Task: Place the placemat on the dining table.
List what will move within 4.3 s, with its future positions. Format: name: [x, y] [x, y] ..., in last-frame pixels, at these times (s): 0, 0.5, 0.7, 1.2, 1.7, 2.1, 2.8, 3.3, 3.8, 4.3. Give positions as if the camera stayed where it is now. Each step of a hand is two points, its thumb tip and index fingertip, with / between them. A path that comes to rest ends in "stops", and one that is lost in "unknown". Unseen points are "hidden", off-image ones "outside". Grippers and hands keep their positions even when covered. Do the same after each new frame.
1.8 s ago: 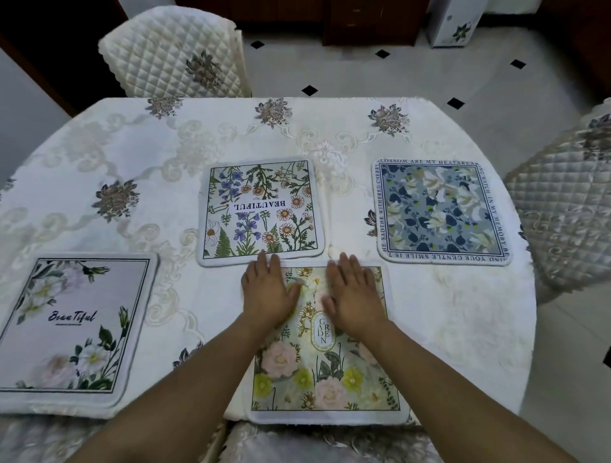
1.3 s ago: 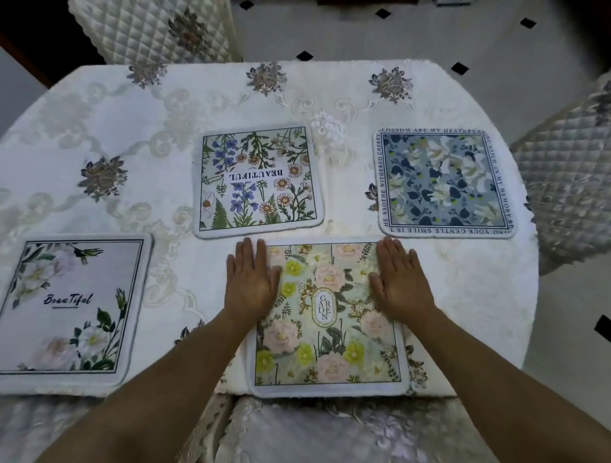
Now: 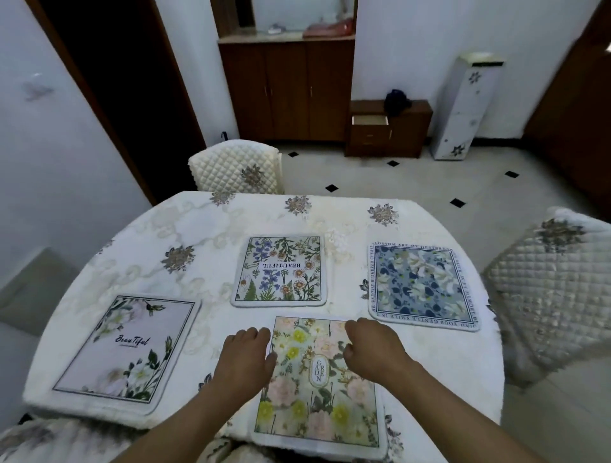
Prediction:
left hand: [270, 368]/[262, 358] [295, 357]/[286, 340] [327, 368]/[318, 346] [550, 411]/[524, 382] outside outside outside outside outside/[604, 111] [524, 110]/[518, 114]
right hand: [348, 343]/[355, 341] [377, 371]/[387, 371] [429, 400]/[440, 402] outside outside outside outside outside outside [523, 95]/[523, 91]

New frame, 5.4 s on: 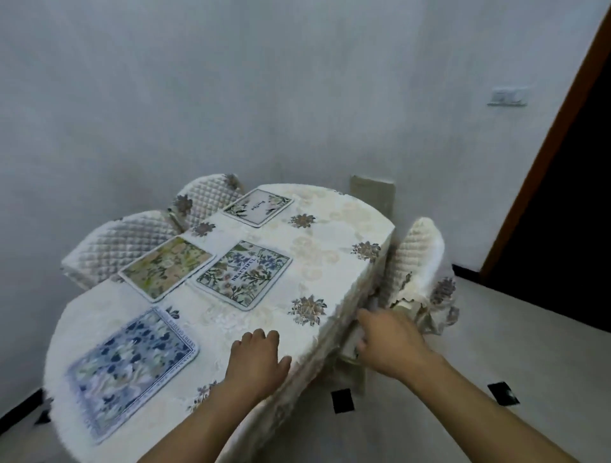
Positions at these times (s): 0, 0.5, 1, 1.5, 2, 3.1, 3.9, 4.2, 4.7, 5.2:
white wildflower placemat with BEAUTIFUL lettering: [243, 273] [243, 273] [246, 269] [272, 245] [311, 251] [326, 248] [325, 251] stops
left hand: [289, 354]/[274, 344] [247, 282]/[232, 289] [246, 286]/[233, 307] [274, 252]/[273, 253] [303, 254]/[305, 252] [327, 267]/[326, 270] [331, 261]/[311, 262] [304, 243]/[290, 241] [294, 247]/[277, 249] [338, 269]/[318, 281]
right hand: [358, 333]/[363, 324] [316, 253]/[319, 249] [310, 246]/[313, 245] [332, 227]/[335, 228] [335, 237]/[338, 242] [347, 229]/[348, 227] [347, 240]/[338, 241] [305, 242]/[292, 235] [313, 227]/[306, 222] [347, 241]/[339, 235]

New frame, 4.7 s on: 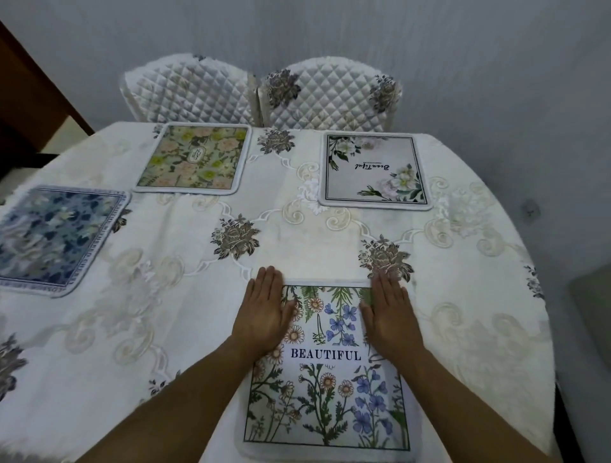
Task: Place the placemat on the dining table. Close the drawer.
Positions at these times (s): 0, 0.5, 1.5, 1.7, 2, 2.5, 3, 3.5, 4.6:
left hand: [291, 299]/[275, 272] [291, 423]/[258, 384] unknown
right hand: [365, 301]/[378, 274] [370, 409]/[385, 369] unknown

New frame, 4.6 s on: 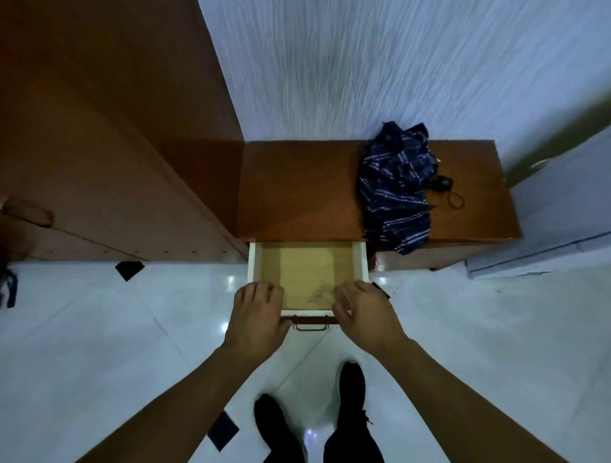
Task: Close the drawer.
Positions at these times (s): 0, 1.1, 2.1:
wooden drawer with metal handle: [307, 282] [310, 264] [308, 247]
left hand: [287, 330]/[277, 303] [287, 284]/[280, 253] [284, 246]/[287, 226]
right hand: [337, 300]/[343, 303] [326, 283]/[329, 248] [334, 250]/[328, 235]

